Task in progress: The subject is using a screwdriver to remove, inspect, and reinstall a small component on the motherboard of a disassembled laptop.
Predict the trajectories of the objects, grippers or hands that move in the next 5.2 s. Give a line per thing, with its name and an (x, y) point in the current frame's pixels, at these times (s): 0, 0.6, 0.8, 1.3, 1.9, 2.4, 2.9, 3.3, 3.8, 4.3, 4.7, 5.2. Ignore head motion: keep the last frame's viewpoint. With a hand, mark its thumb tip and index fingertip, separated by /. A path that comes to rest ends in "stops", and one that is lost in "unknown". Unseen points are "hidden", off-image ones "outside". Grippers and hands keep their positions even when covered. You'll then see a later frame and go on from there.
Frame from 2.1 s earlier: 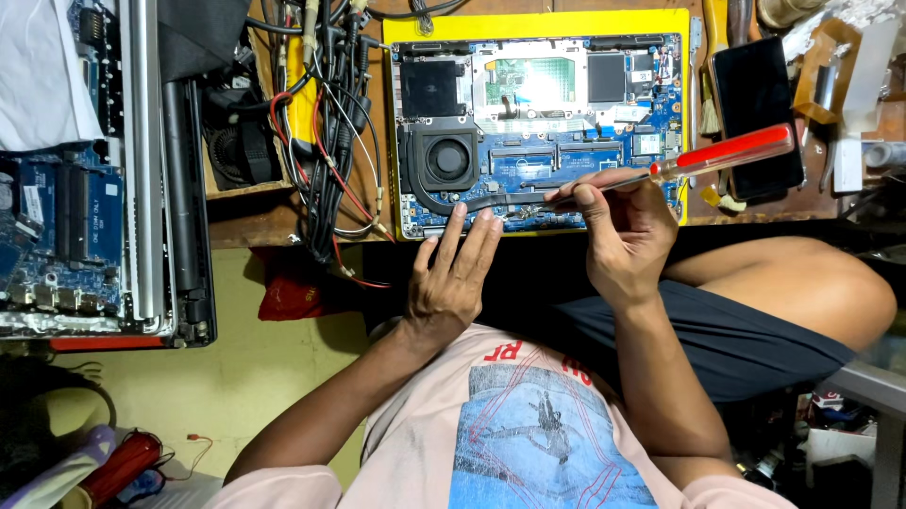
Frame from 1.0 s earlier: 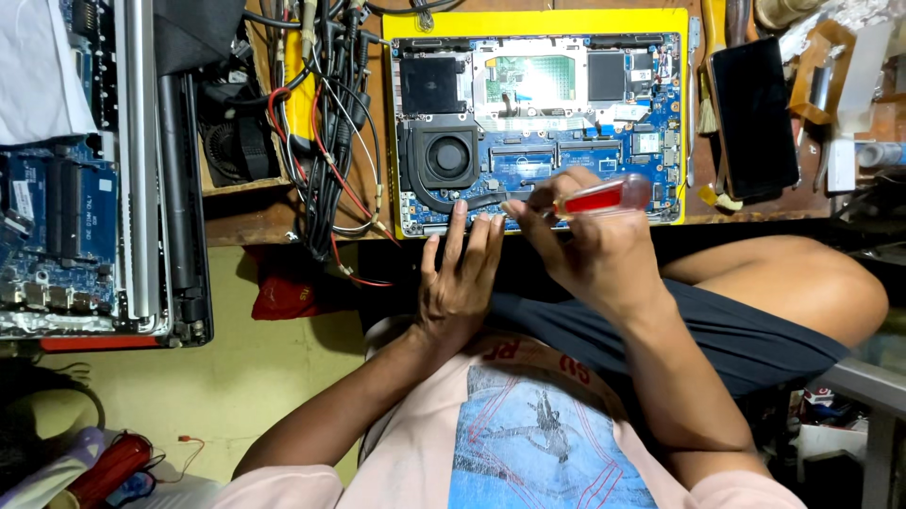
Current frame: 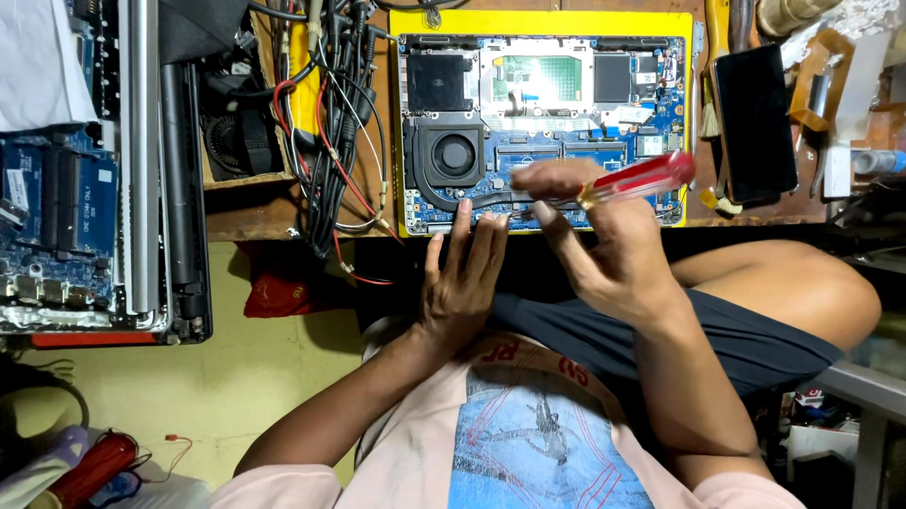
red-handled screwdriver: (592, 194) (581, 196) (584, 204) (590, 212) (575, 196) (615, 179) (724, 160) (691, 147) (703, 152) (690, 172) (675, 167) (645, 166)
small silver metal piece: hidden hidden hidden hidden hidden hidden (568, 201) (548, 198) (555, 207) (546, 211) (552, 224) (549, 270)
left hand: (487, 254)/(506, 214) (485, 256)/(507, 215) (486, 256)/(506, 217) (501, 251)/(504, 217) (497, 242)/(504, 214) (505, 250)/(500, 210) (515, 207)/(487, 149) (507, 196)/(494, 146) (548, 213)/(549, 200) (545, 217)/(546, 204) (549, 233)/(555, 228) (546, 262)/(554, 265)
right hand: (527, 203)/(520, 189) (540, 205)/(548, 212) (525, 206)/(527, 205) (533, 210)/(717, 218) (589, 222)/(654, 193) (627, 180)/(720, 155) (753, 135)/(889, 127) (732, 127)/(788, 103) (701, 159)/(730, 105) (623, 184)/(640, 174) (613, 184)/(626, 175) (598, 204)/(611, 191)

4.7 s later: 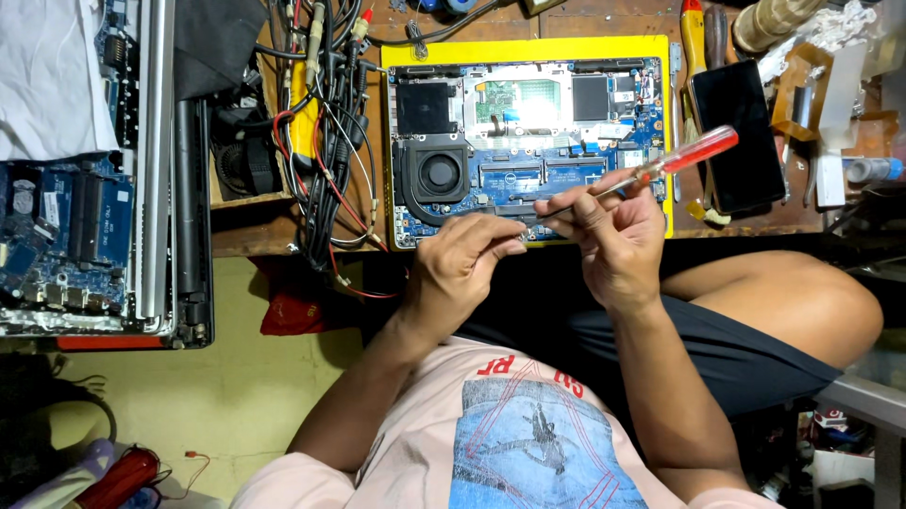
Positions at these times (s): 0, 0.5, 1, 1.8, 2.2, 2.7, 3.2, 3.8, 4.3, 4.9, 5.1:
red-handled screwdriver: (643, 177) (613, 176) (608, 173) (673, 188) (685, 210) (669, 217) (572, 208) (507, 208) (507, 214) (480, 203) (465, 213)
small silver metal piece: (527, 233) (524, 276) (530, 283) hidden hidden hidden hidden hidden hidden hidden hidden
left hand: (521, 241)/(525, 235) (519, 269)/(526, 271) (522, 279)/(523, 279) (486, 231)/(498, 228) (487, 227)/(497, 229) (487, 231)/(488, 228) (452, 256)/(448, 232) (457, 258)/(449, 233) (482, 222)/(460, 204) (502, 241)/(481, 194) (453, 221)/(475, 215)
right hand: (585, 195)/(598, 186) (570, 213)/(582, 201) (567, 219)/(576, 206) (606, 199)/(624, 195) (615, 212)/(638, 210) (595, 216)/(619, 219) (501, 217)/(517, 217) (463, 221)/(477, 219) (457, 214)/(485, 223) (440, 206)/(512, 182) (435, 228)/(455, 149)

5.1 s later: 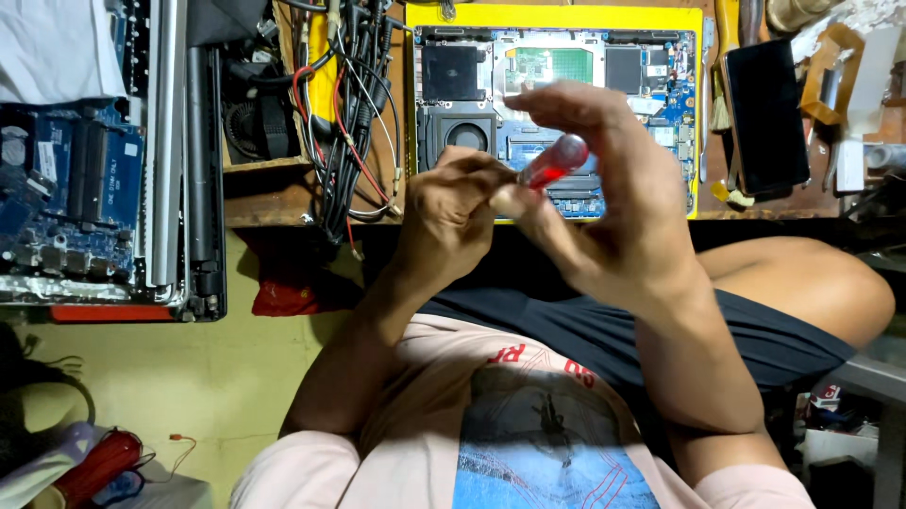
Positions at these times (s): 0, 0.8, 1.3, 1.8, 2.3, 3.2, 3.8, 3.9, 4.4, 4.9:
red-handled screwdriver: (538, 173) (534, 160) (527, 168) (609, 159) (896, 98) (879, 145) (867, 189) (864, 189) (847, 186) (854, 192)
small silver metal piece: hidden hidden hidden hidden (734, 145) (698, 157) (699, 165) (698, 165) (694, 177) (700, 180)
left hand: (492, 190)/(518, 183) (473, 192)/(511, 172) (486, 200)/(511, 177) (538, 190)/(544, 168) (633, 200)/(637, 191) (696, 157)/(703, 136) (700, 169)/(705, 150) (698, 166)/(707, 147) (690, 182)/(700, 170) (698, 175)/(706, 168)
right hand: (502, 189)/(532, 100) (527, 174)/(523, 144) (518, 180)/(523, 154) (583, 168)/(553, 164) outside/(859, 80) (788, 151)/(780, 144) (787, 179)/(777, 177) (784, 179)/(774, 176) (771, 180)/(762, 177) (776, 183)/(767, 180)

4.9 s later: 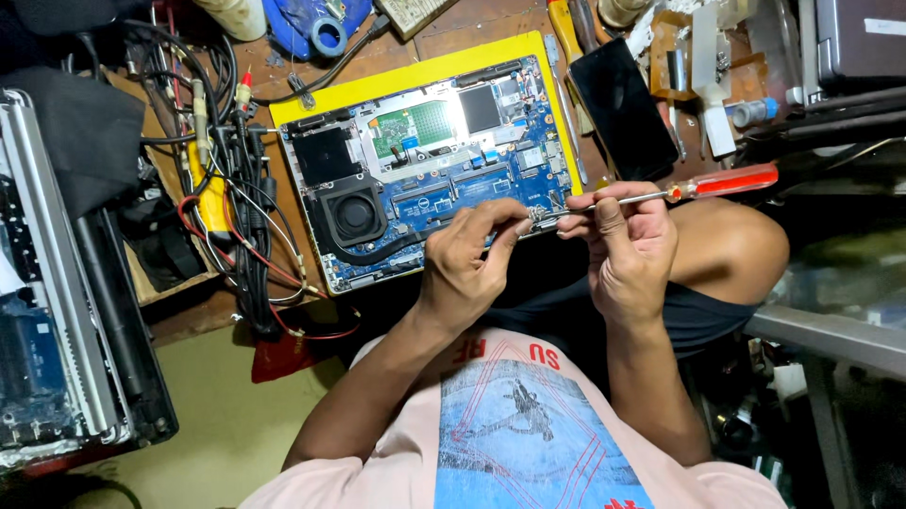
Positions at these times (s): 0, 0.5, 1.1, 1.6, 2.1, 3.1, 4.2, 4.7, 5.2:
red-handled screwdriver: (671, 194) (671, 198) (730, 205) (724, 211) (752, 214) (711, 221) (693, 232) (712, 253) (709, 243)
small silver metal piece: (538, 216) (539, 215) (586, 185) (585, 193) (617, 190) (570, 213) (549, 223) (562, 214) (561, 216)
left hand: (525, 220)/(525, 215) (524, 226)/(524, 219) (521, 221)/(505, 158) (519, 226)/(512, 170) (520, 217)/(517, 173) (541, 231)/(545, 193) (533, 215)/(535, 224) (516, 207)/(524, 205) (519, 214)/(525, 206)
right hand: (607, 199)/(605, 195) (608, 202)/(606, 200) (668, 190)/(667, 186) (664, 196)/(664, 194) (695, 198)/(695, 194) (656, 212)/(652, 209) (622, 224)/(622, 226) (642, 234)/(642, 235) (637, 223)/(635, 226)

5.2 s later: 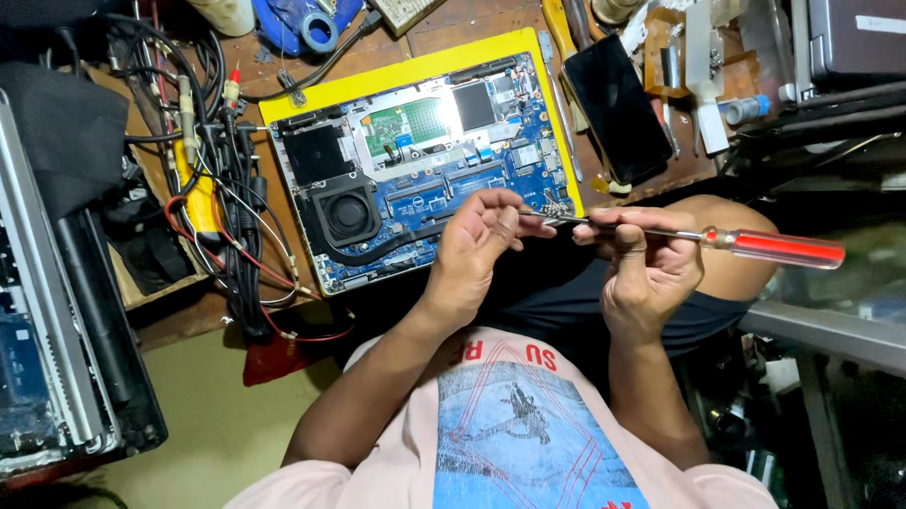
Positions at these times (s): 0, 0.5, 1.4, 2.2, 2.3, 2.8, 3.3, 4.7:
red-handled screwdriver: (705, 238) (648, 228) (579, 228) (586, 230) (590, 226) (593, 223) (393, 93) (448, 87)
small silver metal piece: (556, 212) (541, 222) hidden hidden hidden hidden hidden hidden
left hand: (514, 211)/(519, 202) (507, 263)/(510, 213) (547, 234)/(551, 223) (567, 232)/(558, 233) (570, 233)/(554, 235) (551, 225)/(553, 241) (420, 156)/(450, 148) (455, 155)/(464, 151)
right hand: (633, 219)/(630, 222) (579, 224)/(584, 226) (536, 213)/(562, 237) (603, 238)/(595, 211) (607, 240)/(599, 211) (602, 226)/(610, 201) (564, 164)/(556, 147) (495, 159)/(491, 150)

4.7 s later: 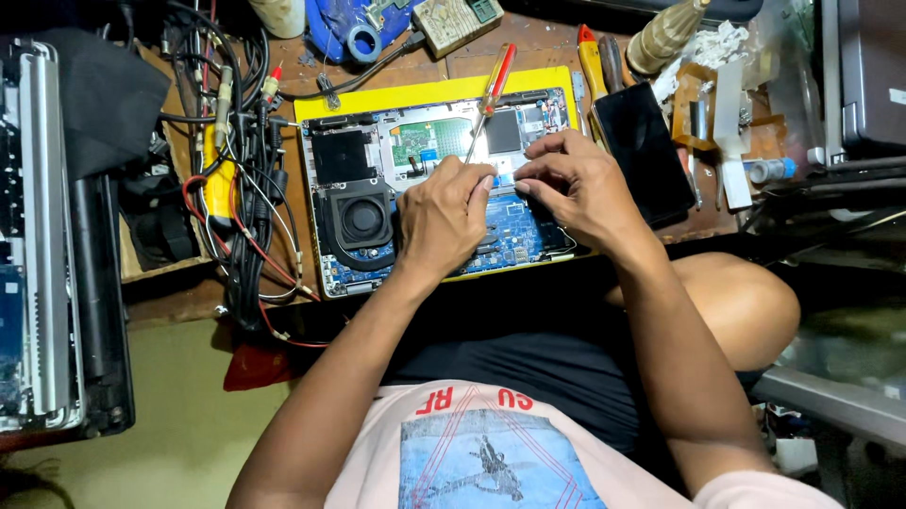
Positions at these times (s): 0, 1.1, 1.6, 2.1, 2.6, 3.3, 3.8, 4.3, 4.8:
right hand: (521, 185)/(518, 176) (521, 178)/(517, 173) (514, 178)/(513, 169) (514, 171)/(515, 168) (509, 175)/(513, 171) stops

